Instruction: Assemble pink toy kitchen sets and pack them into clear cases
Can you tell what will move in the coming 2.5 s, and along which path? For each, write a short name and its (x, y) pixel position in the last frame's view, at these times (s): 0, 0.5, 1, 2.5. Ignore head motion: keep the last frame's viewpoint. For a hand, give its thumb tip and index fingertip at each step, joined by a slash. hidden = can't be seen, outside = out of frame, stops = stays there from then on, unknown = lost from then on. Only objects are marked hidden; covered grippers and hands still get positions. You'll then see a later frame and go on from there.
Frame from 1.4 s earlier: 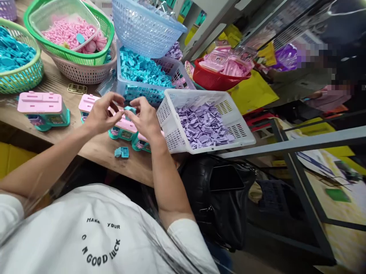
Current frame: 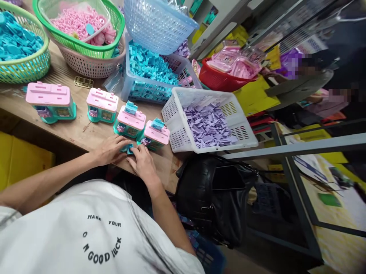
blue plastic toy kitchen part: (126, 148) (111, 95) (98, 89) (93, 93)
blue plastic toy kitchen part: (131, 150) (131, 150) (131, 150) (102, 132)
left hand: (126, 155)/(133, 145) (107, 103)/(112, 91) (98, 92)/(100, 89) (99, 128)/(104, 132)
right hand: (131, 158)/(129, 154) (111, 97)/(114, 100) (100, 95)/(101, 101) (99, 135)/(94, 128)

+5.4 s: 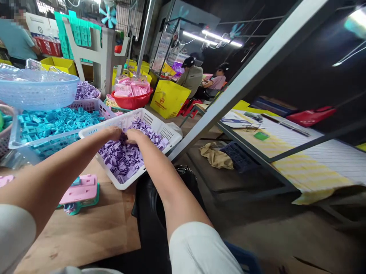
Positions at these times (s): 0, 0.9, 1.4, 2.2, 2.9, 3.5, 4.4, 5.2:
purple plastic toy shelf: hidden hidden hidden hidden hidden hidden (9, 227) (43, 191)
purple plastic toy shelf: hidden (123, 126) (104, 110) (19, 268) hidden hidden outside hidden
left hand: (130, 130)/(128, 129) (129, 121)/(128, 121) (105, 105)/(105, 104) (33, 261)/(37, 255) (79, 225)/(89, 215) (81, 221)/(94, 209) outside/(16, 227) (24, 208)/(39, 195)
right hand: (125, 143)/(124, 139) (124, 122)/(125, 121) (126, 154)/(123, 151) (99, 187)/(100, 182) (86, 180)/(84, 182) (87, 181)/(84, 181) (21, 233)/(16, 223) (49, 186)/(51, 187)

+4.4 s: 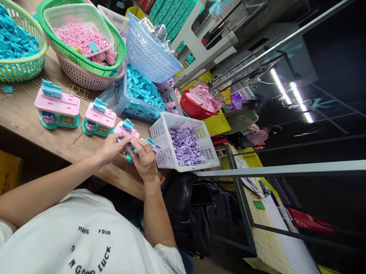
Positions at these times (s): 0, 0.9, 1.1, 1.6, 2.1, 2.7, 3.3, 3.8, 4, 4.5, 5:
purple plastic toy shelf: (128, 142) (138, 132) (137, 133) (138, 130) (135, 134) stops
purple plastic toy shelf: hidden hidden hidden hidden (110, 139) (113, 111) (114, 110) (111, 112) (108, 115) stops
purple plastic toy shelf: (120, 140) hidden hidden hidden (104, 138) hidden hidden hidden (81, 125) (78, 103) (70, 104)
left hand: (139, 137)/(130, 145) (133, 136)/(134, 133) (130, 140)/(132, 136) unknown
right hand: (130, 150)/(127, 142) (141, 131)/(138, 133) (139, 130)/(137, 131) (139, 131)/(137, 134) (109, 142)/(107, 134) (114, 116)/(114, 118) (114, 115)/(113, 119) (113, 117)/(111, 120) (94, 129)/(93, 122) (77, 109)/(76, 105) (71, 106)/(70, 103)

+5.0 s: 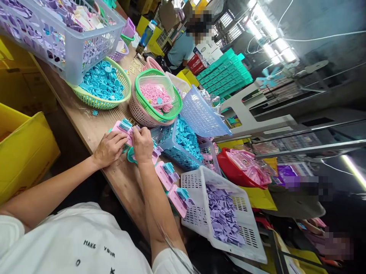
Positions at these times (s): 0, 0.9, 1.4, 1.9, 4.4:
left hand: (123, 145)/(131, 139) (122, 144)/(133, 133) (160, 110)/(162, 109) (171, 103)/(172, 102) (172, 102)/(173, 102)

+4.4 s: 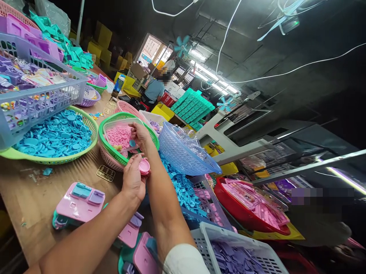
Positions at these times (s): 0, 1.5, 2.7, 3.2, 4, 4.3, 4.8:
small pink toy sink bowl: (144, 166) (176, 184) outside outside outside outside outside
left hand: (141, 155)/(142, 155) (174, 174)/(180, 174) outside outside outside outside outside
right hand: (132, 121)/(129, 124) (220, 191)/(229, 215) outside outside outside outside outside

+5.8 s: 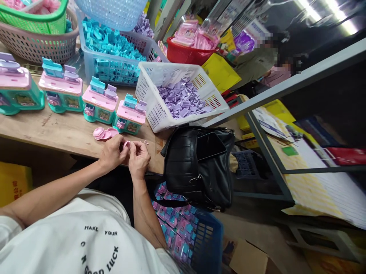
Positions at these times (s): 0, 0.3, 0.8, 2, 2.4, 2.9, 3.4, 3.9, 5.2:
small pink toy sink bowl: (126, 145) (123, 141) (124, 114) (130, 112) stops
small pink toy sink bowl: (113, 133) (113, 133) (113, 133) (113, 133) (114, 135) (108, 140) (119, 143) (120, 146) (117, 144)
small pink toy sink bowl: (106, 135) (106, 135) hidden (90, 126) stops
tiny pink toy faucet: (130, 143) (128, 131) (124, 110) hidden hidden hidden hidden hidden hidden
tiny pink toy faucet: hidden hidden hidden (129, 141) (129, 148) (129, 149) (129, 167) (124, 145) (118, 147)
left hand: (127, 145)/(124, 149) (129, 141)/(123, 144) (115, 114)/(124, 114) (86, 130)/(92, 127) (109, 137)/(118, 137) (111, 136)/(109, 136) (120, 139)/(115, 140) (121, 144)/(118, 146) (117, 142)/(113, 145)
right hand: (133, 144)/(130, 146) (120, 155)/(124, 144) (126, 115)/(124, 116) (128, 141)/(128, 144) (130, 148)/(127, 149) (131, 149)/(127, 146) (130, 168)/(126, 166) (124, 145)/(121, 145) (115, 151)/(115, 145)

